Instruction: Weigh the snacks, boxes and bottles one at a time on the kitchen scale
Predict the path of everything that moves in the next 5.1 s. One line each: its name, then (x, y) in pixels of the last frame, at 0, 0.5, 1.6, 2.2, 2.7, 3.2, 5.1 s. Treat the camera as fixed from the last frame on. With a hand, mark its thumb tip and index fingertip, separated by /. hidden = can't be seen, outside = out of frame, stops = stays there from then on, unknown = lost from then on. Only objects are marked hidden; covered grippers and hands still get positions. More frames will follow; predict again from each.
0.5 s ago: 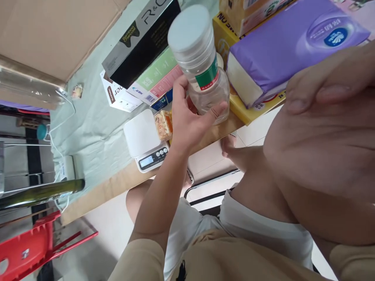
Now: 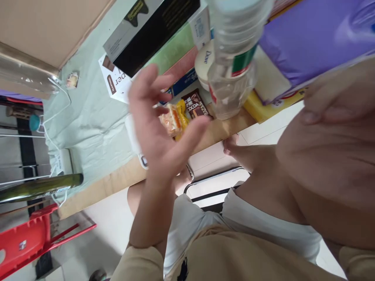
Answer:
dark green spray bottle with black top: (36, 189) (36, 189) outside (249, 153) (214, 101) (220, 103) (196, 114)
left hand: (210, 130)/(160, 68) (8, 226)/(51, 199) (52, 233)/(54, 219) (155, 190)/(152, 173) (196, 166)/(181, 130) (200, 163)/(181, 126) (216, 151)/(186, 123)

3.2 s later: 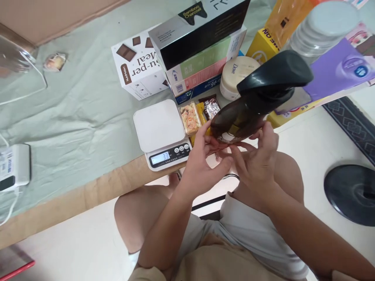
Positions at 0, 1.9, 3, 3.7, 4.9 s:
dark green spray bottle with black top: (255, 103) (230, 111) (125, 88) (124, 89) (149, 84)
left hand: (232, 157)/(212, 122) (262, 142)/(230, 116) (143, 133)/(110, 93) (65, 140)/(85, 111) (29, 143)/(80, 124)
right hand: (231, 151)/(261, 124) (255, 148)/(246, 162) (159, 107)/(157, 110) (167, 91)/(169, 100) (142, 141)/(142, 104)

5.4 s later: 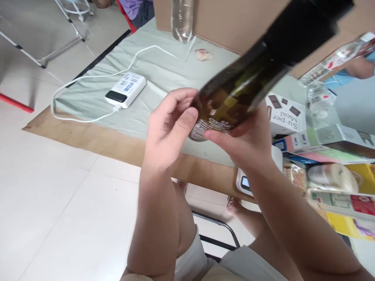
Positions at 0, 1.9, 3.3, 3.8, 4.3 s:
clear plastic water bottle with green and red label: (347, 203) (347, 203) (308, 139) (314, 148) (314, 148)
dark green spray bottle with black top: (258, 74) (152, 140) stops
left hand: (199, 108)/(199, 96) outside (337, 170)/(330, 150) (309, 145)/(292, 136) (298, 157)/(286, 145)
right hand: (201, 133)/(229, 98) outside (302, 167)/(318, 161) (334, 170)/(334, 163) (331, 165)/(328, 158)

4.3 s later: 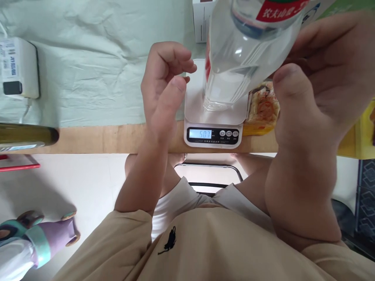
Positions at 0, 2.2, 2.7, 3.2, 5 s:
clear plastic water bottle with green and red label: (249, 47) (26, 76) (51, 132) stops
left hand: (180, 86)/(191, 62) outside unknown
right hand: (281, 69)/(275, 53) (39, 158)/(17, 132) (60, 161)/(31, 133) (339, 91)/(326, 86) unknown

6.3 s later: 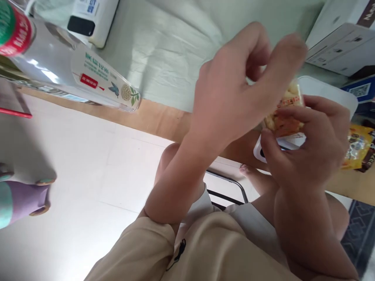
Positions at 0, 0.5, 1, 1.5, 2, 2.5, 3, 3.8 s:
pastry snack in clear wrapper: (284, 111) (269, 110) (283, 110) (301, 110) stops
yellow packet: (357, 147) (357, 147) (357, 147) (353, 139) outside (352, 114) (356, 114) outside
left hand: (284, 40)/(259, 80) (263, 69)/(241, 108) (360, 95)/(321, 116) outside/(343, 133) outside/(329, 126) (335, 106)/(320, 112) (332, 103)/(328, 110) outside/(367, 70)
right hand: (265, 132)/(276, 110) (246, 121)/(262, 104) outside (348, 140)/(367, 127) outside outside/(374, 108) outside (366, 140)/(361, 99)

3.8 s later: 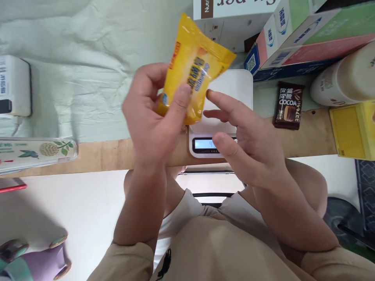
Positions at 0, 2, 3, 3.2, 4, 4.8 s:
yellow packet: (193, 72) (160, 118) stops
brown cocoa snack packet: (288, 105) (283, 105) (234, 98) (234, 98) (188, 76) (146, 110)
left hand: (190, 82)/(181, 78) (319, 128)/(315, 108) (133, 71)/(169, 87) (158, 64)/(182, 88) (183, 84)/(177, 66) (152, 120)/(146, 112)
right hand: (210, 134)/(200, 98) (289, 117)/(287, 101) (301, 113)/(282, 98) (293, 116)/(273, 105) (229, 127)/(207, 102) (247, 118)/(228, 105)

